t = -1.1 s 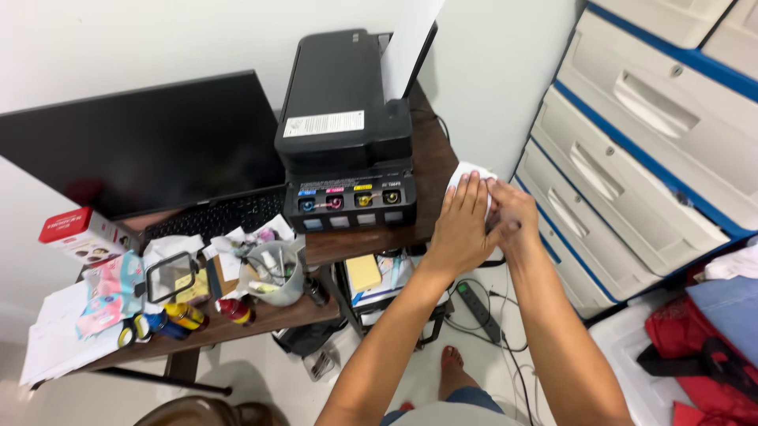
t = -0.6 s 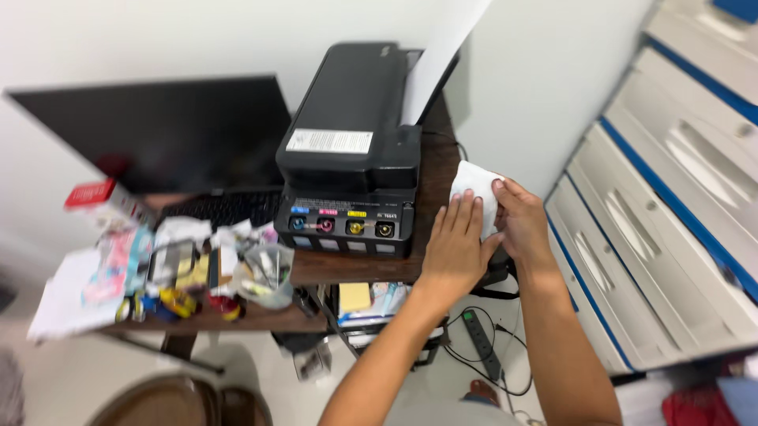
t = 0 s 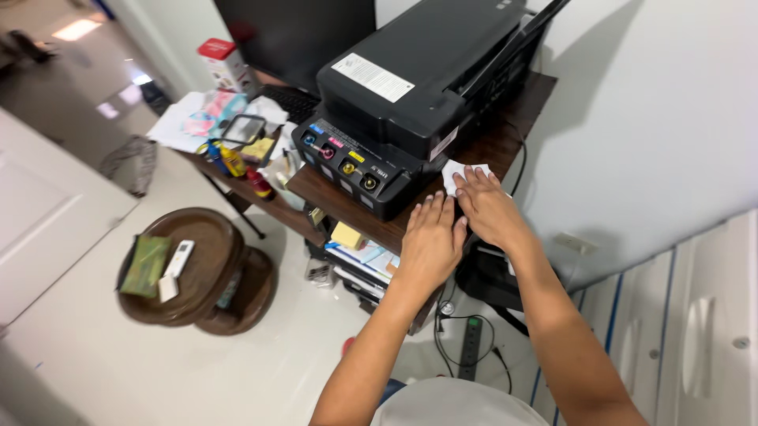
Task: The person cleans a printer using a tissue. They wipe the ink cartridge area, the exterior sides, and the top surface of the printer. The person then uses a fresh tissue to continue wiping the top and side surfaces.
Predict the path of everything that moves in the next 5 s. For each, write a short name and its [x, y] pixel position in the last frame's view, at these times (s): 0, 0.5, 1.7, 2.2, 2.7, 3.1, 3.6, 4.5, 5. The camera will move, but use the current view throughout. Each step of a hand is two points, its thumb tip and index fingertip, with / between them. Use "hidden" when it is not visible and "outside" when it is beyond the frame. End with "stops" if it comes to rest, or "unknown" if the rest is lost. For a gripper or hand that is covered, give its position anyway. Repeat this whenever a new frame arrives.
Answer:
white tissue: [459, 175] [481, 179] [529, 101] [529, 108] [523, 121] [526, 123] [519, 117] [537, 98] [534, 85]
left hand: [463, 218]/[449, 194] [478, 210]/[462, 191] [550, 178]/[527, 143] [538, 159]/[515, 129] [537, 170]/[509, 139] [545, 173]/[513, 142] [552, 157]/[519, 127] [465, 159]/[412, 165] [460, 160]/[412, 170]
right hand: [459, 190]/[456, 174] [482, 198]/[476, 187] [537, 115]/[533, 100] [521, 125]/[518, 121] [518, 143]/[514, 140] [515, 141]/[511, 135] [510, 131]/[509, 128] [544, 75]/[534, 64] [539, 63]/[530, 56]

